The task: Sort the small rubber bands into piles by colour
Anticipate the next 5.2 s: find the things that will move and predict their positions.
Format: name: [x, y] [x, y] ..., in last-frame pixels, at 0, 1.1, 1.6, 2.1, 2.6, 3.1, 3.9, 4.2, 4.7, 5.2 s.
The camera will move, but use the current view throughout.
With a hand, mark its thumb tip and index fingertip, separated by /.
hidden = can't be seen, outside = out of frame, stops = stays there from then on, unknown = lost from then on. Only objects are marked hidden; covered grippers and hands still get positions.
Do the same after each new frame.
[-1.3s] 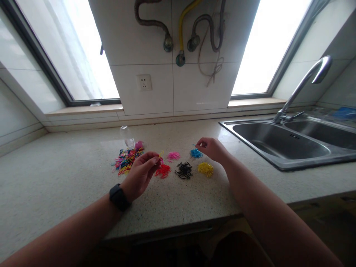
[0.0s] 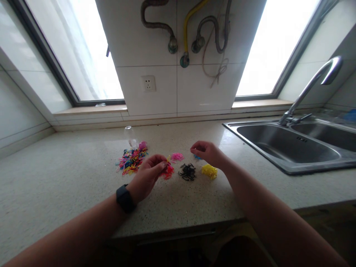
yellow rubber band: [168, 158] [181, 154] [181, 153] [183, 152] [184, 150] [184, 150] [186, 148] [192, 143] [202, 142] [203, 141]
small bunch of rubber bands: [166, 164] [167, 159] [169, 155] [167, 159] [165, 161] hidden hidden hidden hidden hidden
left hand: [168, 164]/[166, 162] [164, 157]/[164, 155] [167, 156]/[165, 151] [168, 158]/[169, 156] [167, 159]/[166, 158] [171, 170]/[173, 157] [165, 163]/[170, 157] [163, 161]/[168, 159] [162, 161]/[168, 161] [160, 159]/[165, 161]
right hand: [191, 151]/[191, 152] [181, 154]/[182, 155] [182, 152]/[184, 154] [184, 151]/[185, 153] [185, 150]/[186, 152] [185, 150]/[186, 151] [189, 146]/[189, 149] [195, 142]/[195, 145] [203, 143]/[204, 142] [206, 143]/[206, 142]

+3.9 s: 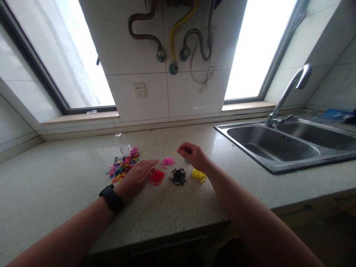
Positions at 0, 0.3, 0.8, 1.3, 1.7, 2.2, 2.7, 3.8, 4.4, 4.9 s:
yellow rubber band: [176, 152] [180, 148] [188, 146] [190, 146] [196, 151] [201, 166] [202, 169] hidden hidden hidden
left hand: [155, 169]/[160, 162] [153, 167]/[159, 164] [152, 167]/[159, 166] [150, 165]/[156, 166] [149, 165]/[155, 168] [150, 165]/[154, 170] [149, 165]/[154, 171] [149, 164]/[154, 170] [122, 150]/[125, 154] [127, 160]/[130, 158]
right hand: [177, 151]/[178, 153] [182, 147]/[184, 149] [189, 147]/[191, 147] [191, 147]/[193, 146] [196, 155]/[197, 152] [203, 168]/[203, 168] [204, 171]/[203, 170] [201, 155]/[200, 156] [199, 148]/[198, 150] [199, 148]/[198, 149]

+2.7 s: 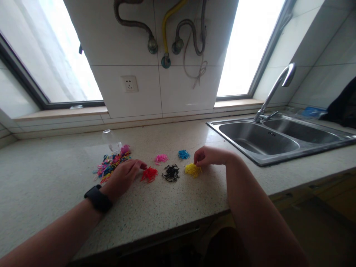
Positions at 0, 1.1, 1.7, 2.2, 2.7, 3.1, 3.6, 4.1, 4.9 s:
left hand: [141, 162]/[146, 168] [140, 161]/[146, 167] [111, 148]/[114, 151] [117, 157]/[120, 156] [116, 158]/[117, 158] [118, 157]/[116, 158] [121, 151]/[119, 154] stops
right hand: [197, 166]/[195, 165] [194, 150]/[193, 152] [192, 144]/[191, 146] stops

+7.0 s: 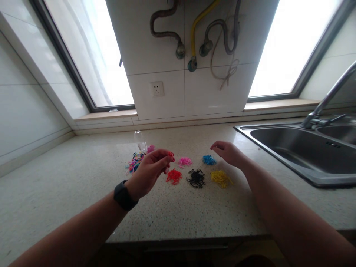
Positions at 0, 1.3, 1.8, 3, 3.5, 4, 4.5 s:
small bunch of red rubber bands: [171, 156] [174, 162] [172, 160] [175, 163] [175, 163] [177, 165] [174, 162]
pink rubber band: hidden [184, 162] [190, 153] [188, 158] hidden hidden hidden
red rubber band: hidden hidden hidden hidden hidden [180, 165] [184, 159]
left hand: [172, 158]/[172, 157] [175, 164]/[176, 162] [173, 163]/[174, 161] [175, 166]/[176, 164] [175, 165]/[177, 165] [178, 167]/[178, 167] [174, 161]/[174, 161]
right hand: [214, 149]/[211, 150] [185, 164]/[187, 166] [190, 155]/[191, 157] [189, 157]/[191, 156] [184, 161]/[185, 161] [180, 167]/[181, 167] [185, 160]/[187, 160]

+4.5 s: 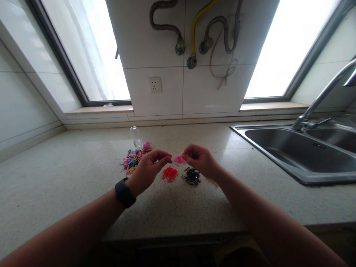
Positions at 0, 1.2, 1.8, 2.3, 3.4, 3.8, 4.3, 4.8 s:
small bunch of red rubber bands: [171, 159] [174, 165] [174, 169] hidden hidden hidden hidden hidden
left hand: [171, 159]/[171, 158] [170, 169]/[177, 166] [170, 173]/[175, 170] [172, 172]/[174, 168] [182, 201]/[176, 201] [188, 213]/[183, 213] stops
right hand: [182, 157]/[184, 158] [188, 154]/[190, 155] [188, 154]/[189, 155] [188, 155]/[190, 156] [188, 155]/[190, 156] [187, 153]/[190, 154] [189, 155]/[192, 157] [178, 164]/[180, 165]

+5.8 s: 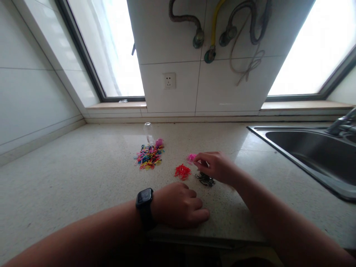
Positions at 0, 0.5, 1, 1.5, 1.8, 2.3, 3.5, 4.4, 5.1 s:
small tangle of rubber bands: hidden hidden hidden hidden hidden [151, 147] [190, 162] [189, 160] [186, 158]
pink rubber band: hidden hidden hidden hidden hidden hidden hidden [193, 158] [203, 148]
left hand: [202, 216]/[198, 213] [184, 173]/[188, 169] [152, 147]/[153, 147] [151, 151]/[152, 152] [151, 151]/[150, 152] [153, 148]/[151, 150] [191, 164]/[190, 165] [190, 161]/[188, 163] [187, 158]/[187, 160]
right hand: [196, 164]/[195, 164] [207, 153]/[207, 154] [207, 152]/[207, 154] [207, 152]/[207, 155] [207, 152]/[207, 154] [207, 152]/[207, 154] [196, 163]/[194, 160] [195, 161]/[195, 161] [203, 148]/[202, 151]

